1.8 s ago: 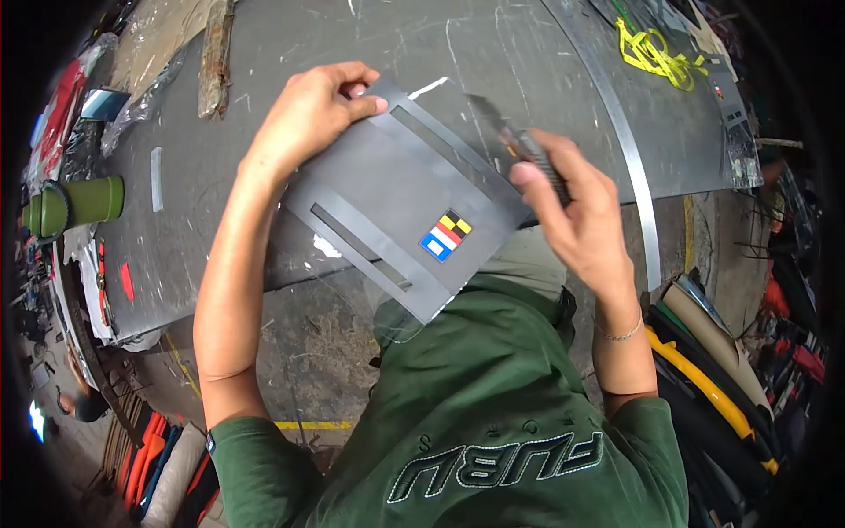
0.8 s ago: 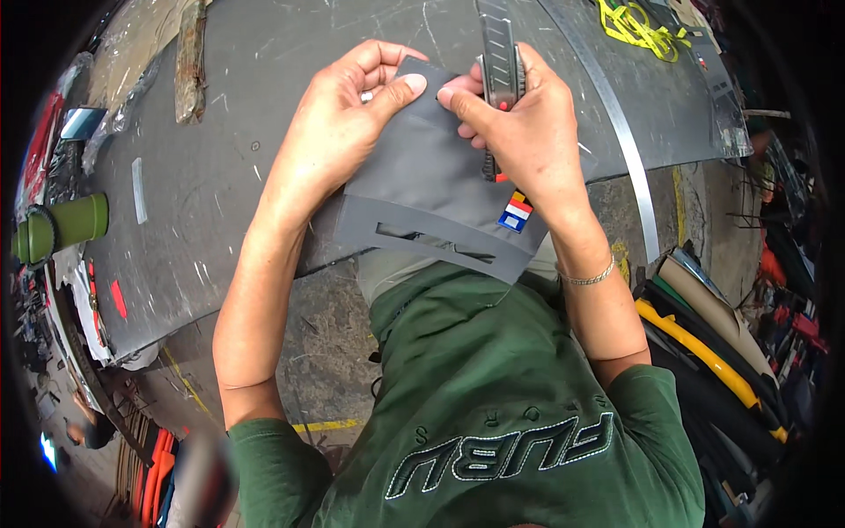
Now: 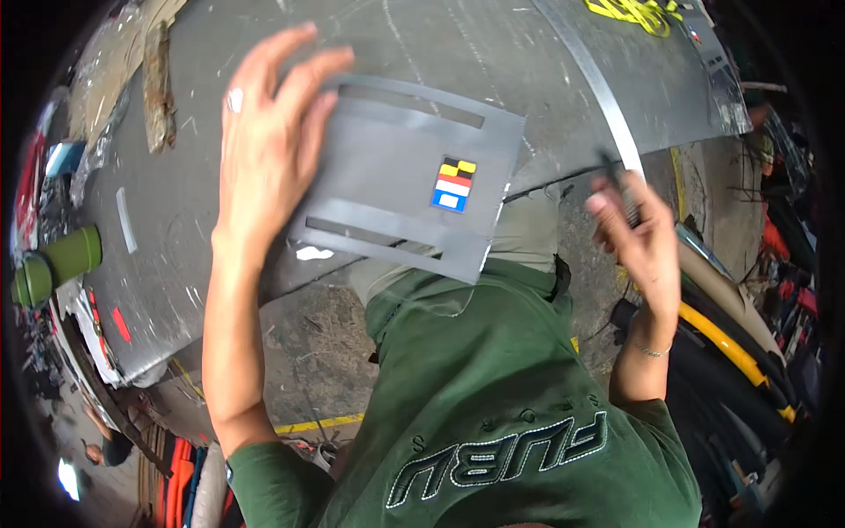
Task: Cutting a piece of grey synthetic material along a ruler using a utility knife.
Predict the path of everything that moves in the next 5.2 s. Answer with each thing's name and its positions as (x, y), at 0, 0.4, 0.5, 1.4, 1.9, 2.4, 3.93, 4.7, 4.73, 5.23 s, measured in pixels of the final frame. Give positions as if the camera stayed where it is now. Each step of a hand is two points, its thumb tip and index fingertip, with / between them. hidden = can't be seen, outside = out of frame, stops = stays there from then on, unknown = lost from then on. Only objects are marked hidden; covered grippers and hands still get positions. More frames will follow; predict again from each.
grey synthetic panel with flag patch: (403, 174) (399, 172) (391, 162) (407, 158) (414, 141) (396, 39) (482, 58) stops
utility knife: (618, 187) (545, 251) (553, 242) (615, 130) (452, 14) hidden (685, 217) (532, 241) (533, 243) (513, 239)
long metal ruler: (601, 92) (601, 92) (601, 92) (601, 92) (601, 92) (601, 92) (646, 65) (421, 123) (420, 124) (418, 132)
left hand: (339, 101)/(343, 64) (391, 188)/(382, 140) (376, 171)/(375, 128) (408, 287)/(395, 266) (439, 238)/(450, 236) (333, 212)/(414, 148) (411, 137)/(344, 55) (412, 114)/(367, 54) (414, 115)/(368, 56) (412, 133)/(357, 53)
right hand: (597, 195)/(604, 192) (529, 256)/(532, 252) (536, 247)/(532, 243) (577, 136)/(576, 121) (464, 48)/(473, 28) unknown

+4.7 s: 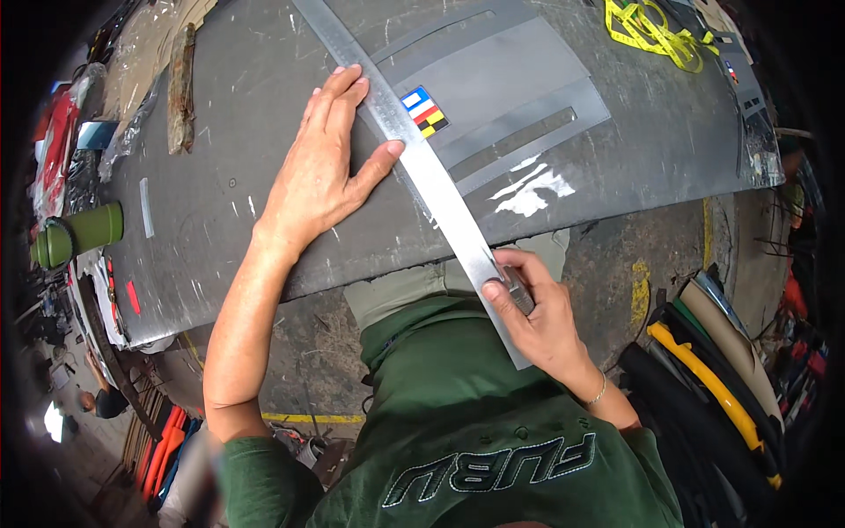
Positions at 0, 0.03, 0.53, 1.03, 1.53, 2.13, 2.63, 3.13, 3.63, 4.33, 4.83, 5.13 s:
utility knife: (515, 286) (515, 289) (496, 283) (507, 286) (513, 285) (516, 284) stops
left hand: (405, 148)/(366, 83) (407, 149)/(367, 85) (404, 166)/(355, 83) (411, 169)/(358, 85) (409, 172)/(357, 85) (411, 190)/(362, 80) (409, 182)/(361, 77) (375, 136)/(354, 79) (417, 184)/(369, 87) (417, 184)/(371, 85) (423, 215)/(430, 178) (438, 242)/(450, 204)
right hand: (484, 295)/(497, 254) (485, 290)/(498, 253) (486, 290)/(489, 255) (482, 283)/(492, 264) (485, 276)/(491, 265) stops

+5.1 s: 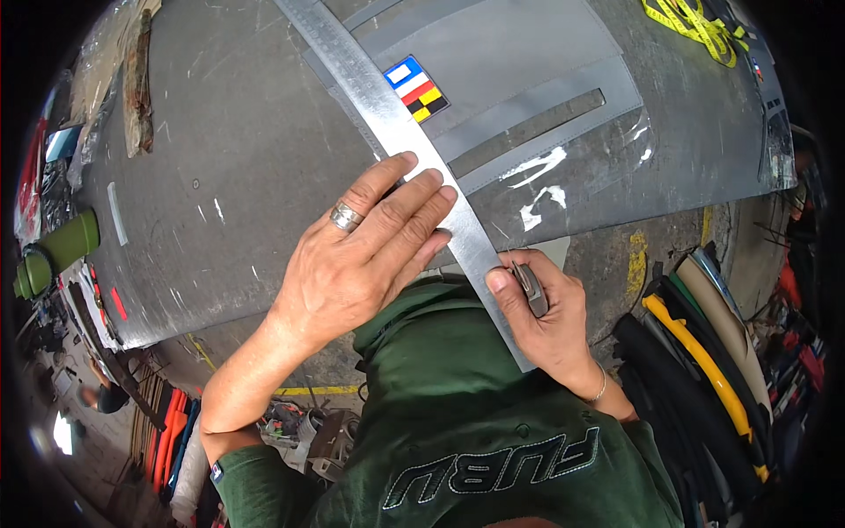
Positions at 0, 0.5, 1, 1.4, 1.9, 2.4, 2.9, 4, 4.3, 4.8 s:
utility knife: (531, 288) (534, 292) (551, 278) (498, 225) (491, 220) (492, 217) (493, 217) (563, 65) (458, 103) (436, 114)
long metal ruler: (409, 143) (410, 143) (413, 146) (413, 142) (414, 142) (417, 142) (420, 146) (430, 161) stops
right hand: (493, 276)/(501, 265) (492, 280)/(500, 271) (517, 299)/(538, 246) (530, 294)/(516, 204) (526, 301)/(504, 200) (545, 297)/(506, 201) (559, 296)/(509, 200) (642, 6)/(606, 4) outside outside/(338, 26)

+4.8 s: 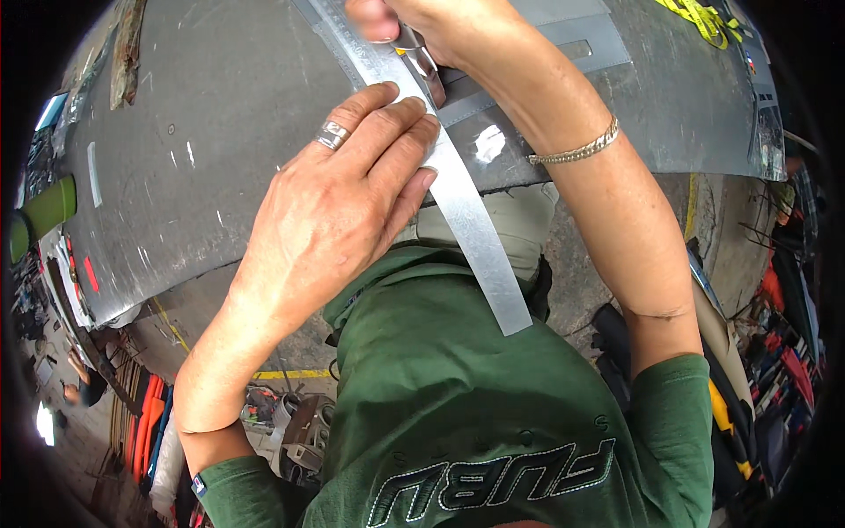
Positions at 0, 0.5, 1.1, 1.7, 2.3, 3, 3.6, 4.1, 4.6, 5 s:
grey synthetic panel with flag patch: (548, 33) (548, 33) (548, 33) (548, 33) (548, 33) (548, 33) (478, 45) (518, 78) (513, 87) (508, 85)
utility knife: (420, 55) (422, 61) (423, 64) (419, 74) (420, 71) (429, 47) (720, 71) (620, 193) (459, 144) (444, 133)
long metal ruler: (412, 99) (408, 96) (409, 93) (408, 94) (406, 94) (292, 135) (217, 131) stops

